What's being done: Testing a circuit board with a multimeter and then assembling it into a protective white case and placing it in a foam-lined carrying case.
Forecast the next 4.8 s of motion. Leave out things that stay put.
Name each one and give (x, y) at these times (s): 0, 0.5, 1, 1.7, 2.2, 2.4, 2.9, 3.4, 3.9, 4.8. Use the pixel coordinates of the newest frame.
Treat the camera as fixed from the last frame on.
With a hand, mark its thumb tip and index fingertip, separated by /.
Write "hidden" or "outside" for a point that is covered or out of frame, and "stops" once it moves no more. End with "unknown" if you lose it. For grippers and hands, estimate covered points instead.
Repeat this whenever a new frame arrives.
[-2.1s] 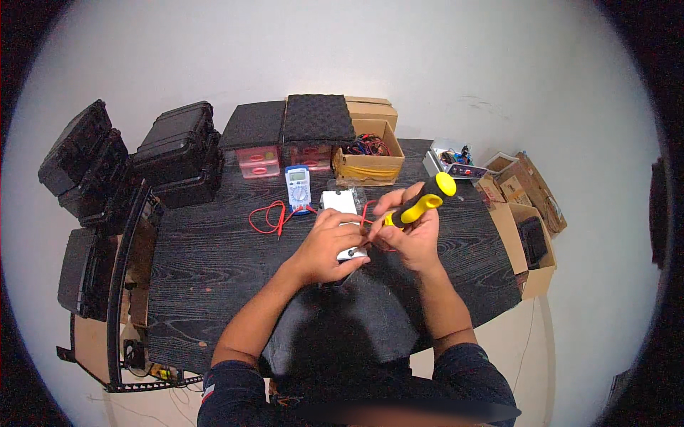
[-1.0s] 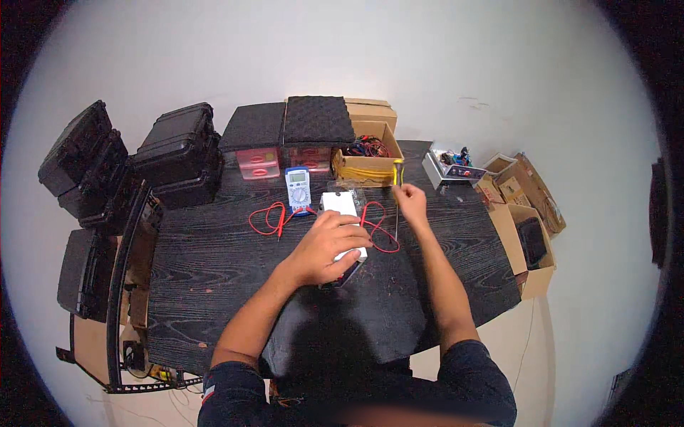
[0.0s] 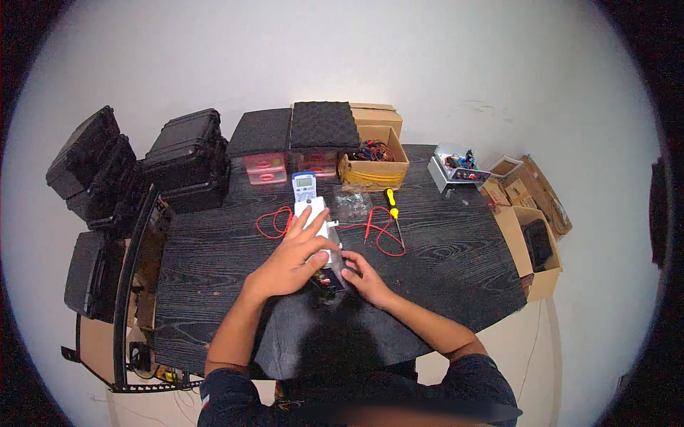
closed white electronics enclosure: (321, 239) (313, 252) (354, 275) (446, 267) (464, 251) (465, 251) (460, 257) (464, 251) stops
black hard carrying case: (185, 148) (185, 148) (185, 148) (185, 148) (185, 148) (185, 148) (185, 148) (185, 148) (180, 141) (174, 183)
left hand: (326, 257)/(333, 247) (280, 271)/(271, 229) (326, 296)/(310, 257) (424, 296)/(417, 256) (444, 274)/(441, 239) (443, 278)/(441, 244) (397, 311)/(401, 284) (188, 229)/(174, 213) (156, 155)/(149, 172) (139, 210)/(150, 226)
right hand: (342, 273)/(342, 254) (347, 270)/(354, 236) (383, 289)/(390, 260) (468, 275)/(471, 260) (487, 257)/(487, 246) (493, 255)/(495, 248) (492, 261)/(490, 259) (327, 197)/(323, 190) (197, 159)/(218, 143) (201, 210)/(215, 207)

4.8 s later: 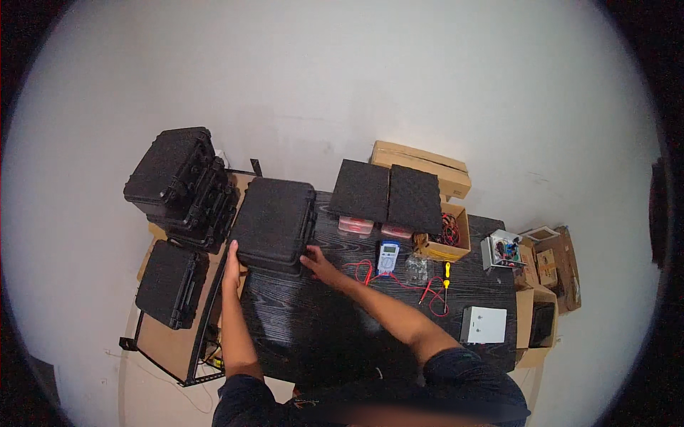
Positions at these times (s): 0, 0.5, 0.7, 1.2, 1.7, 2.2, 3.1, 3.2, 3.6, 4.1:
black hard carrying case: (274, 222) (265, 229) (261, 259) (301, 329) (312, 325) (335, 324) (382, 314) (382, 314) (384, 314) (396, 303)
left hand: (234, 239)/(235, 244) (232, 247)/(213, 242) (220, 280)/(204, 264) (257, 312)/(255, 303) (272, 303)/(271, 301) (315, 329)/(284, 297) (361, 353)/(377, 327) (358, 351)/(377, 327) (353, 357)/(375, 333) (378, 264)/(375, 252)
right hand: (300, 255)/(306, 246) (299, 248)/(297, 250) (310, 290)/(300, 284) (319, 354)/(308, 363) (343, 355)/(341, 350) (374, 359)/(376, 334) (401, 349)/(391, 333) (400, 348)/(391, 332) (403, 368)/(396, 340) (450, 268)/(452, 263)

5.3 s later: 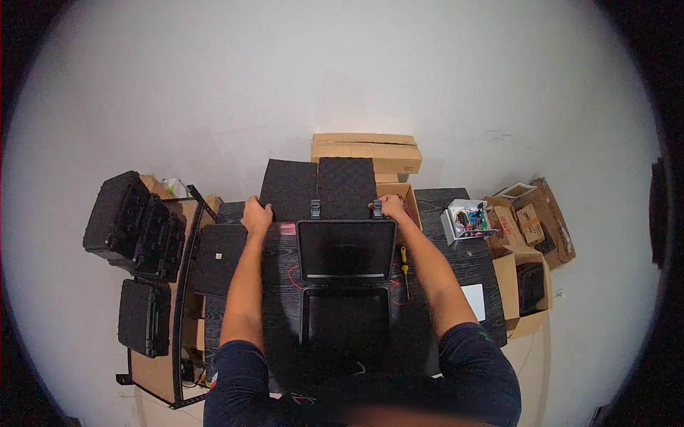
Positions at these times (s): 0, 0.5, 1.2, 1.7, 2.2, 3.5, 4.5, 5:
flat black foam sheet: (289, 189) (285, 206) (345, 315) stops
egg-crate black foam sheet: (347, 187) (355, 164) (337, 229) (338, 252) stops
left hand: (269, 205)/(256, 200) (233, 241)/(227, 230) (316, 298)/(315, 286) (336, 331)/(338, 314) (272, 228)/(263, 205) (283, 228)/(279, 222) (283, 220)/(284, 205) (301, 249)/(290, 238)
right hand: (371, 205)/(379, 205) (378, 172)/(382, 168) (383, 214)/(381, 203) (371, 235)/(368, 223) (357, 293)/(354, 268) (357, 282)/(356, 257) (363, 293)/(361, 269) (358, 279)/(359, 251)

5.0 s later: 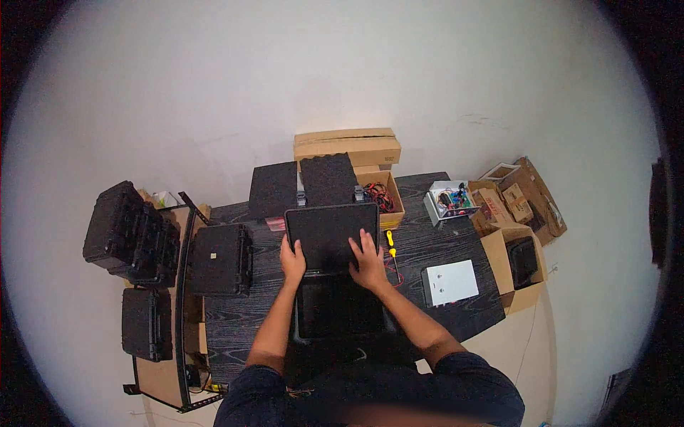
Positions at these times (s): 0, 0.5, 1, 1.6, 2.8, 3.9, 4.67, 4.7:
black foam frame insert: (522, 260) (522, 260) (522, 261) (524, 255) (368, 275) (340, 302) stops
left hand: (297, 240)/(287, 231) (304, 286)/(284, 267) (292, 291)/(277, 270) (292, 292)/(276, 272) (343, 303)/(310, 285) (308, 315)/(288, 286) (309, 313)/(301, 291) (308, 313)/(301, 291)
right hand: (353, 265)/(352, 237) (412, 277)/(416, 257) (512, 272)/(521, 268) (509, 269)/(514, 268) (343, 335)/(340, 319) (382, 304)/(382, 273) (381, 306)/(376, 294) (381, 305)/(376, 293)

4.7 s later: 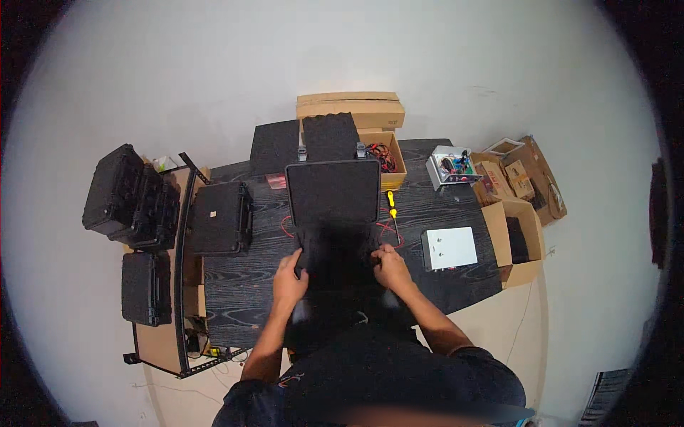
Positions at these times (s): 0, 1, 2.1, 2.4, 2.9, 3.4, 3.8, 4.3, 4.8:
closed white electronics enclosure: (450, 248) (450, 248) (376, 249) (341, 260) (344, 264) stops
left hand: (306, 271)/(298, 249) (321, 275)/(310, 249) (307, 266)/(306, 249) (307, 266)/(306, 248) (306, 268)/(304, 250) (308, 269)/(307, 250) (332, 296)/(322, 258) (336, 299)/(320, 258) (336, 302)/(321, 261)
right hand: (378, 266)/(373, 253) (398, 258)/(407, 223) (393, 276)/(367, 217) (351, 280)/(325, 230) (349, 284)/(326, 244) (341, 291)/(325, 249) (363, 267)/(366, 237) (371, 238)/(380, 216) (378, 159)/(372, 154)

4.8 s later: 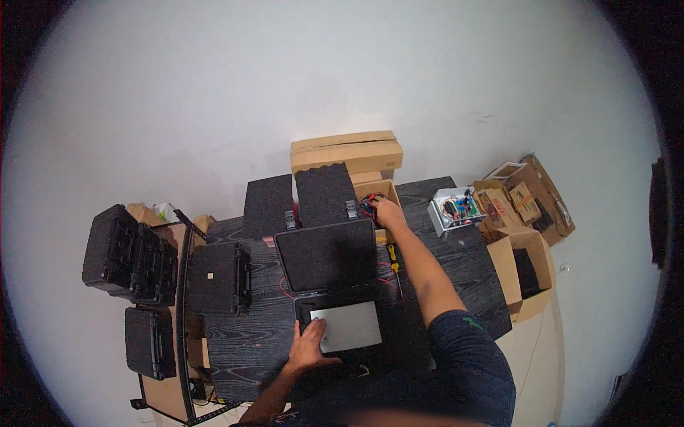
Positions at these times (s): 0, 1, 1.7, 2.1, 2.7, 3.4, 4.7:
red and black cable: (371, 205) (390, 290) (332, 315) (333, 322) (341, 320) (332, 311) (331, 302)
left hand: (339, 359)/(322, 321) (356, 334)/(343, 303) (305, 294)/(326, 291) (313, 289)/(344, 288) (335, 305)/(361, 310) (319, 287)/(343, 281) (298, 290)/(326, 302)
right hand: (378, 209)/(372, 204) (391, 276)/(388, 271) (366, 313)/(365, 311) (348, 340)/(345, 335) (347, 315)/(337, 309) (349, 325)/(352, 322) (363, 316)/(357, 304)

